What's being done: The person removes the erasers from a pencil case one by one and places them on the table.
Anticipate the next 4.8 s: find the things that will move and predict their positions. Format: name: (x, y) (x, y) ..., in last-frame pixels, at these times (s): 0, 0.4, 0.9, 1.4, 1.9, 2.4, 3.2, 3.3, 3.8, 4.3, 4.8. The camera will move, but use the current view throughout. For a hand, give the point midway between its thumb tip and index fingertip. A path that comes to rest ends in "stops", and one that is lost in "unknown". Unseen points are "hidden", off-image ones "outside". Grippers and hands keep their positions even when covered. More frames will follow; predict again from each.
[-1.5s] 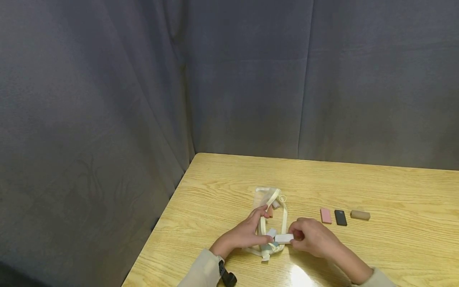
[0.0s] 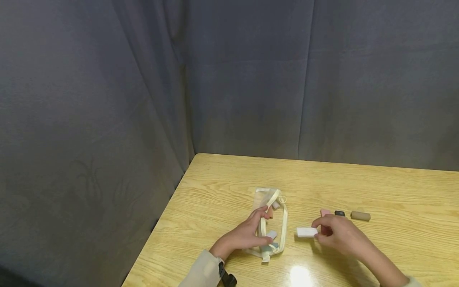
white rectangular eraser: (307, 232) (312, 232) (321, 230) (330, 230) (339, 226) (349, 223) (359, 225) (361, 225) (363, 226) stops
right hand: (309, 228) (314, 228) (322, 227) (330, 226) (339, 223) (349, 220) (361, 221) stops

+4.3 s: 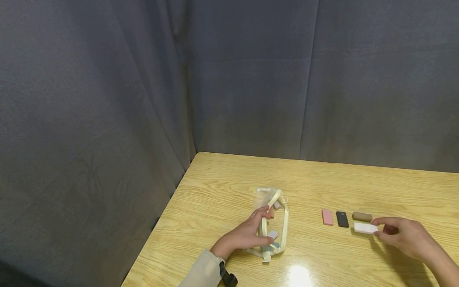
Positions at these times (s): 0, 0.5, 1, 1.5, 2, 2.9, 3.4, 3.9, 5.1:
right hand: (366, 223) (365, 223) (365, 223) (365, 223) (364, 224) (364, 224) (362, 217) (352, 214) (323, 214)

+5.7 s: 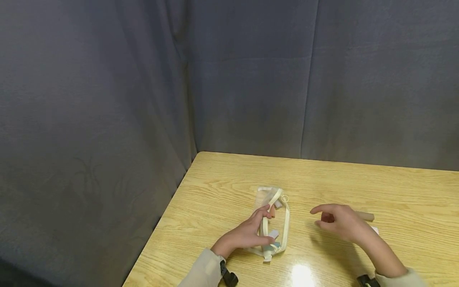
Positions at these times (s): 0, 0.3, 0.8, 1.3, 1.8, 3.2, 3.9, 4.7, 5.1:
right hand: (308, 214) (301, 216) (292, 218) (284, 221) (278, 223) (273, 230) (276, 231) (281, 231) (286, 228)

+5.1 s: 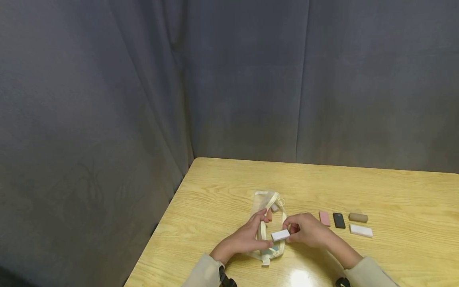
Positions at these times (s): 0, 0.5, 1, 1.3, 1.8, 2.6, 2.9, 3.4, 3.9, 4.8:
white flat eraser: (280, 235) (291, 232) (305, 230) (313, 228) (323, 229) (347, 223) (354, 224) (370, 221) (377, 217) (383, 219)
right hand: (284, 231) (293, 228) (307, 226) (314, 226) (324, 226) (346, 223) (354, 224) (368, 218) (374, 216) (379, 216)

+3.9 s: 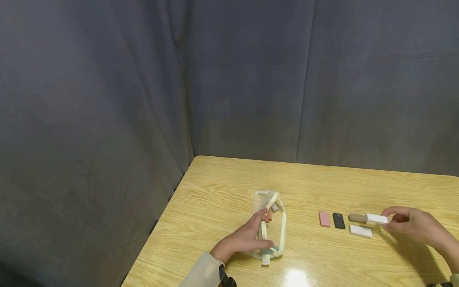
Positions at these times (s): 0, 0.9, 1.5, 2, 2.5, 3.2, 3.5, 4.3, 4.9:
right hand: (374, 217) (379, 217) (380, 219) (379, 218) (379, 215) (369, 200) (351, 201) (309, 202) (285, 204)

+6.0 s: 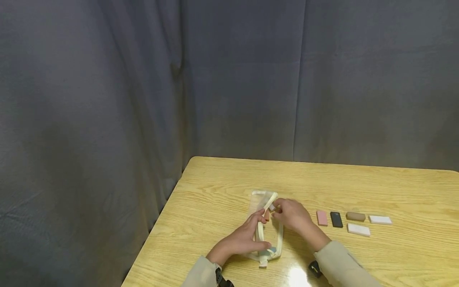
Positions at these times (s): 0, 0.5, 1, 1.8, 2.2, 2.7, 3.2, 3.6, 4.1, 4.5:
pale grey-white eraser: (272, 207) (273, 206) (273, 207) (278, 207) (284, 208) (293, 212) (307, 213) (320, 214) (332, 216) (346, 218)
right hand: (271, 207) (275, 207) (275, 208) (282, 208) (288, 208) (296, 210) (309, 212) (319, 214) (332, 218) (345, 219)

